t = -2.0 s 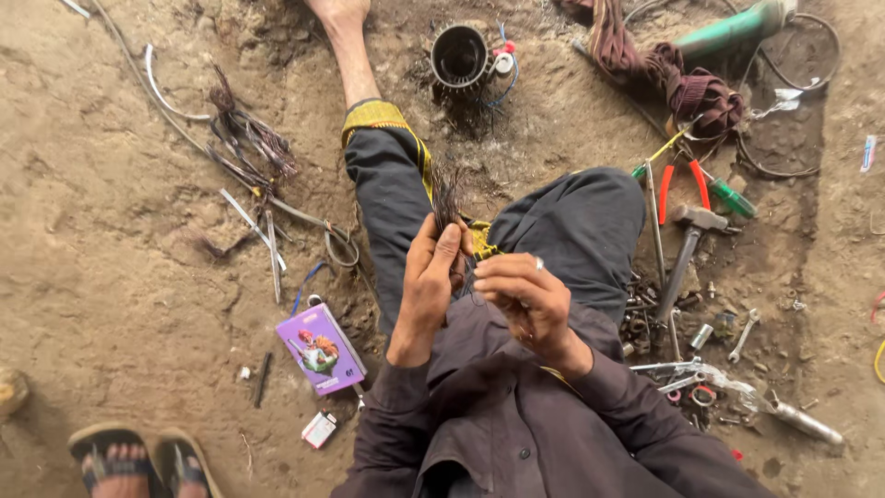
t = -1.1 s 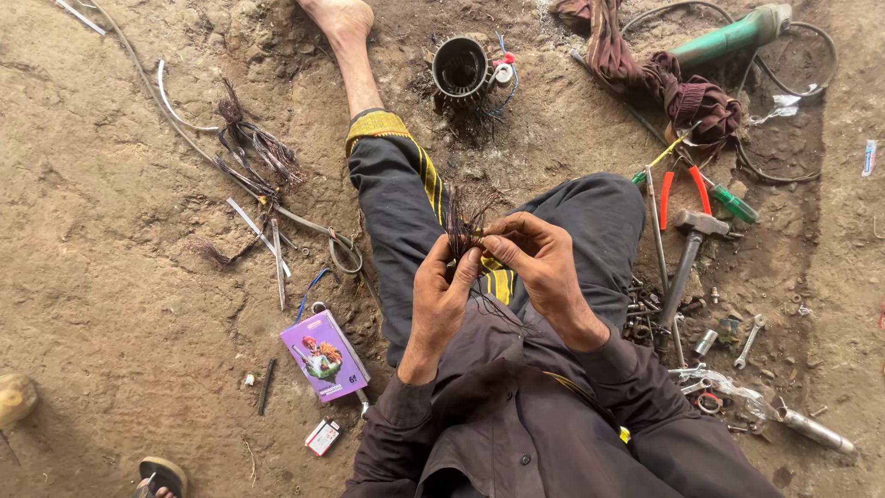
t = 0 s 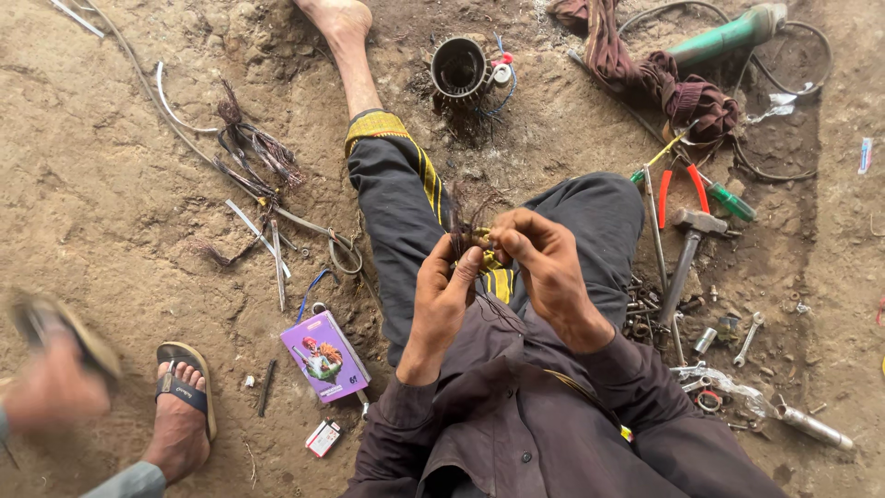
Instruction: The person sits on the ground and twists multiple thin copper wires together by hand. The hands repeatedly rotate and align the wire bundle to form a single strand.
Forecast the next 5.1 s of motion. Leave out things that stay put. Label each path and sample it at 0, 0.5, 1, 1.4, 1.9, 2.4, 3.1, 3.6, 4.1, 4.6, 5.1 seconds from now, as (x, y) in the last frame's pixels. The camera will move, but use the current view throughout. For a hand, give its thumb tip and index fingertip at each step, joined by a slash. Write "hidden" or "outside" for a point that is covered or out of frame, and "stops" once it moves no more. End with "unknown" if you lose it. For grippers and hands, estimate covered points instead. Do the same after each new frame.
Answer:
bundle of thin copper wires: (462, 242) (462, 247) (462, 268) (458, 266) (438, 270) (435, 275) (448, 295) (455, 301) (455, 317) (450, 316) (447, 312)
left hand: (475, 249)/(484, 242) (469, 256)/(482, 254) (476, 282)/(485, 277) (471, 278)/(480, 272) (452, 283)/(467, 281) (439, 282)/(453, 283) (453, 306)/(467, 305) (458, 311)/(469, 308) (467, 341)/(465, 316) (468, 335)/(459, 318) (462, 325)/(454, 313)
right hand: (508, 236)/(500, 236) (523, 270)/(513, 267) (517, 267)/(506, 264) (514, 282)/(502, 277) (497, 343)/(489, 341) (504, 347)/(494, 344) (522, 307)/(512, 305) (520, 303)/(509, 302) (518, 312)/(510, 310) (511, 306)/(503, 306) (510, 302)/(495, 296)

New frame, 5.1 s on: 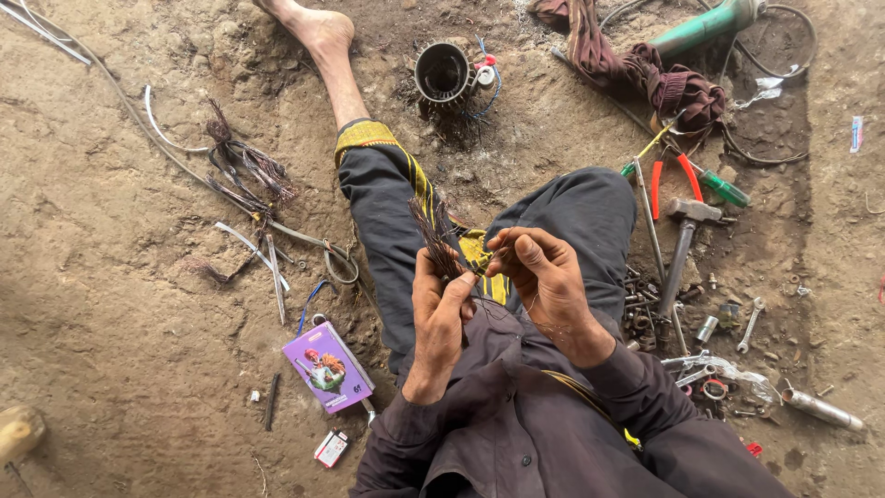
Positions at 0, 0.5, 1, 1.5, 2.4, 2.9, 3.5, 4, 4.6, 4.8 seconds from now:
bundle of thin copper wires: (447, 259) (443, 259) (445, 261) (450, 259) (446, 253) (438, 246) (438, 242) (433, 242) stops
left hand: (467, 274)/(456, 259) (463, 271)/(455, 258) (463, 275)/(456, 262) (467, 272)/(460, 265) (466, 263)/(459, 255) (460, 255)/(453, 248) (461, 245)/(452, 242) (460, 245)/(446, 240) (456, 247)/(448, 245) (452, 247)/(444, 245)
right hand: (526, 240)/(507, 236) (518, 241)/(501, 232) (517, 247)/(502, 240) (520, 248)/(505, 240) (520, 245)/(504, 237) (514, 236)/(497, 230) (513, 234)/(500, 221) (509, 241)/(499, 224) (511, 237)/(505, 219) (501, 241)/(507, 196)

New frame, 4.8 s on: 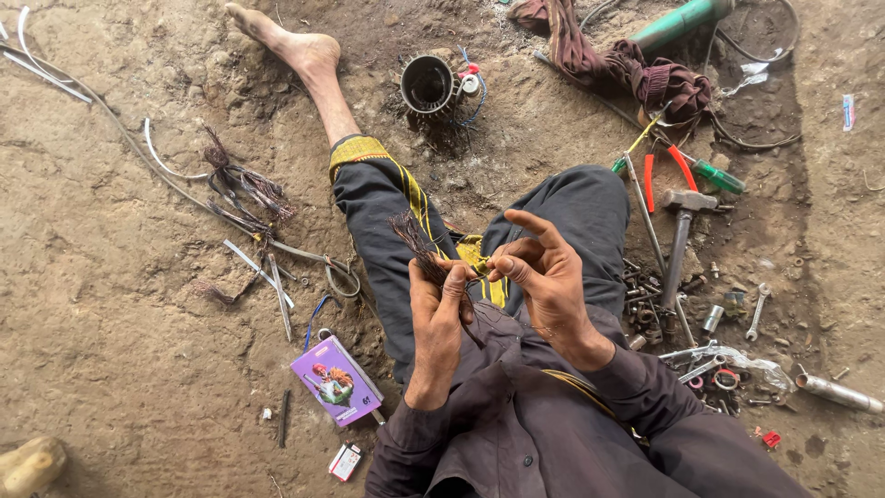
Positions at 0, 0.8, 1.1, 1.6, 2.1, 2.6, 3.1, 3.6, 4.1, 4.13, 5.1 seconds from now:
bundle of thin copper wires: (434, 266) (430, 263) (429, 267) (423, 265) (427, 264) (423, 268) (417, 262) (414, 260) (430, 261) (431, 261) (421, 260)
left hand: (455, 268)/(447, 267) (448, 264)/(442, 263) (447, 269)/(440, 267) (448, 266)/(435, 263) (450, 263)/(439, 260) (448, 266)/(435, 262) (449, 264)/(434, 259) (440, 270)/(433, 260) (446, 271)/(452, 262) (447, 271)/(454, 262) (430, 269)/(444, 265)
right hand: (504, 263)/(508, 217) (500, 263)/(510, 214) (504, 267)/(512, 219) (496, 266)/(504, 222) (501, 265)/(508, 221) (504, 269)/(507, 227) (552, 278)/(511, 260) (491, 272)/(484, 266) (497, 265)/(480, 246) (490, 268)/(475, 246) (481, 309)/(473, 299)

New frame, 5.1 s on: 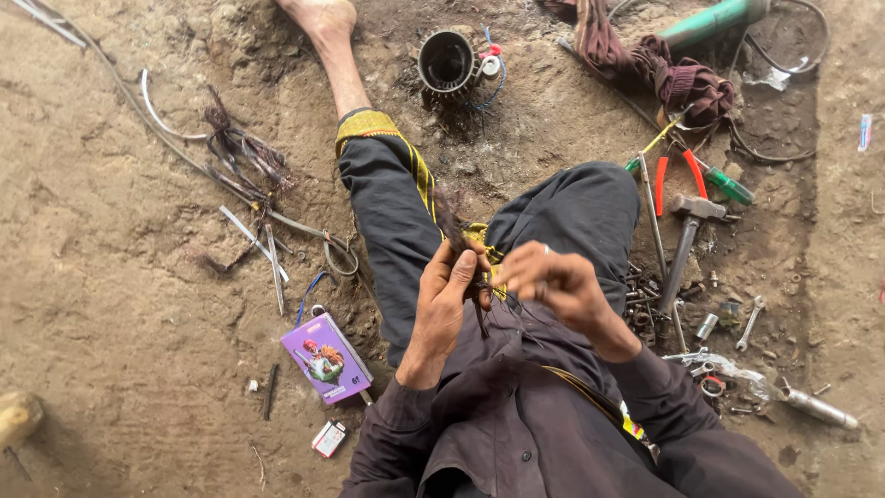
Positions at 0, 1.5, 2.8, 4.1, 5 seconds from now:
right hand: (519, 300)/(510, 289) (491, 261)/(495, 255) (499, 259)/(490, 252) (511, 253)/(503, 231) (502, 268)/(517, 239)

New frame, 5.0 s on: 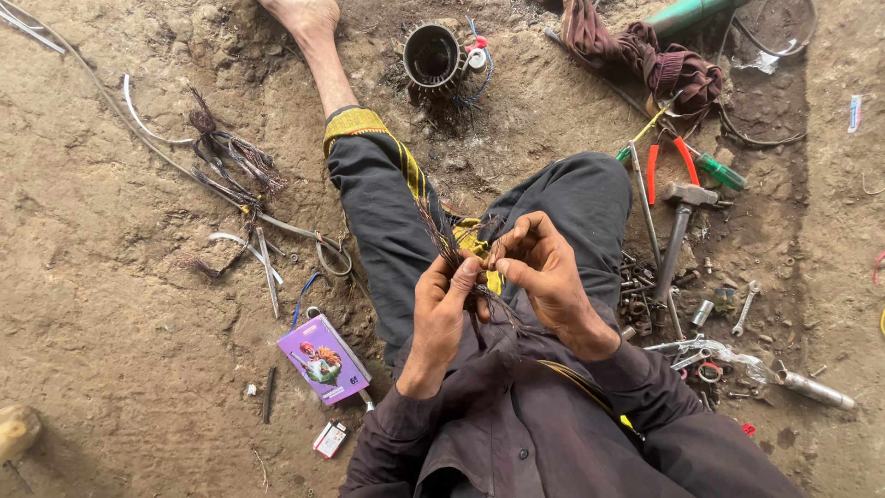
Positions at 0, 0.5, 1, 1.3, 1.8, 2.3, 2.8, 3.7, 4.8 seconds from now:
left hand: (469, 264)/(481, 261) (471, 264)/(479, 263) (468, 263)/(476, 262) (470, 265)/(477, 267) (462, 261)/(478, 261) (446, 259)/(469, 260) (458, 260)/(478, 260) (455, 257)/(476, 258) (475, 272)/(486, 266)
right hand: (502, 266)/(516, 235) (497, 265)/(509, 229) (500, 264)/(498, 258) (514, 314)/(509, 306) (493, 251)/(485, 250) (500, 253)/(495, 253) (518, 305)/(495, 292) (502, 310)/(498, 302) (498, 263)/(490, 250)

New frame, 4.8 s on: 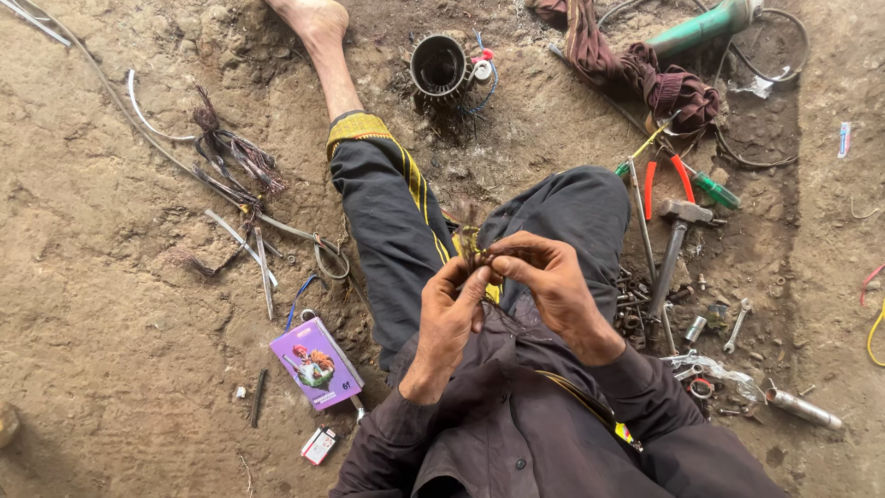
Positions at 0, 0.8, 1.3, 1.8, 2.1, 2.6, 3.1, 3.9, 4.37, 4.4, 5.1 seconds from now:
bundle of thin copper wires: (472, 255) (457, 260) (450, 257) (485, 250) (494, 253) (463, 255) (458, 271) (449, 264) (449, 267) (449, 267) (459, 263)
left hand: (482, 271)/(491, 267) (473, 270)/(480, 263) (467, 265)/(472, 260) (483, 271)/(474, 254) (492, 278)/(483, 258) (477, 262)/(484, 258) (433, 266)/(470, 238) (445, 266)/(467, 247) (453, 264)/(467, 261) (453, 264)/(468, 261) (468, 272)/(481, 273)
right hand: (503, 264)/(496, 252) (500, 269)/(495, 243) (529, 247)/(531, 223) (454, 299)/(462, 261) (457, 298)/(468, 264) (606, 235)/(556, 268) (618, 233)/(566, 226) (537, 260)/(532, 240) (538, 258)/(529, 247) (539, 257)/(529, 247) (548, 248)/(540, 246)

